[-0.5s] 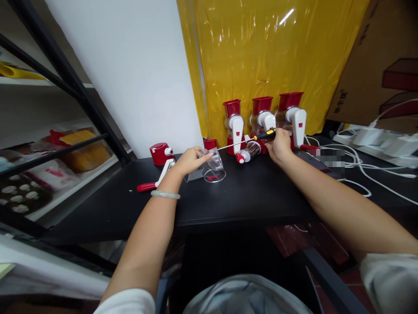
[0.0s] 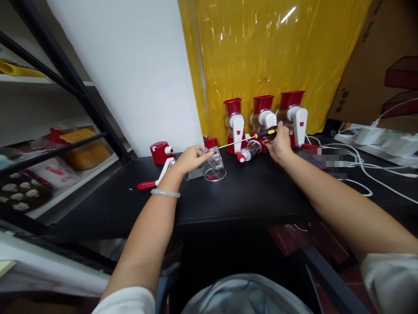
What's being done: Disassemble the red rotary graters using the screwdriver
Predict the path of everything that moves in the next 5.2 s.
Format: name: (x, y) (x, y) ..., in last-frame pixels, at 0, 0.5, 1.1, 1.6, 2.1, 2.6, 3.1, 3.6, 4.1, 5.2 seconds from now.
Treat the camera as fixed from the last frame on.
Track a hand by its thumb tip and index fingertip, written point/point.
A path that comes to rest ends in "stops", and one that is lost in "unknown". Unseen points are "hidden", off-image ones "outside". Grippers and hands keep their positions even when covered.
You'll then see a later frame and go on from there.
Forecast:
right hand: (277, 121)/(276, 128) (272, 125)/(278, 128) (274, 125)/(276, 127) (270, 126)/(277, 126) (273, 127)/(276, 126) (271, 126)/(274, 126) (273, 128)/(277, 126) (270, 132)/(277, 126) (272, 129)/(276, 126) (275, 122)/(276, 126)

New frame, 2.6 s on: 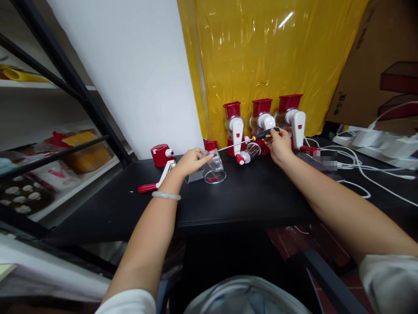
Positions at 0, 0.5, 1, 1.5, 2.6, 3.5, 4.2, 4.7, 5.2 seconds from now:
right hand: (271, 128)/(274, 128) (272, 130)/(276, 128) (270, 133)/(277, 128) (272, 131)/(275, 128) (275, 124)/(275, 128) (274, 130)/(276, 126) (271, 134)/(278, 126) (273, 134)/(279, 129) (281, 125)/(280, 130)

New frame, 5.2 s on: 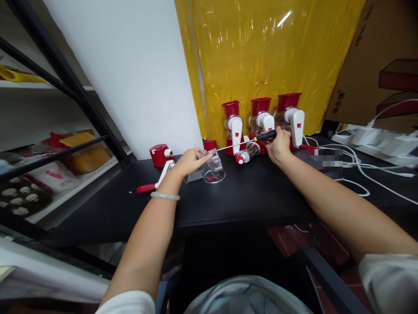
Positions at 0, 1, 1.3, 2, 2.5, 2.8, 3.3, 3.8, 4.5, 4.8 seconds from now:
right hand: (280, 124)/(279, 130) (280, 121)/(279, 129) (277, 124)/(277, 127) (275, 127)/(276, 126) (275, 125)/(278, 126) (275, 127)/(276, 126) (272, 127)/(276, 127) (272, 130)/(276, 127) (271, 128)/(276, 126) (271, 126)/(276, 126)

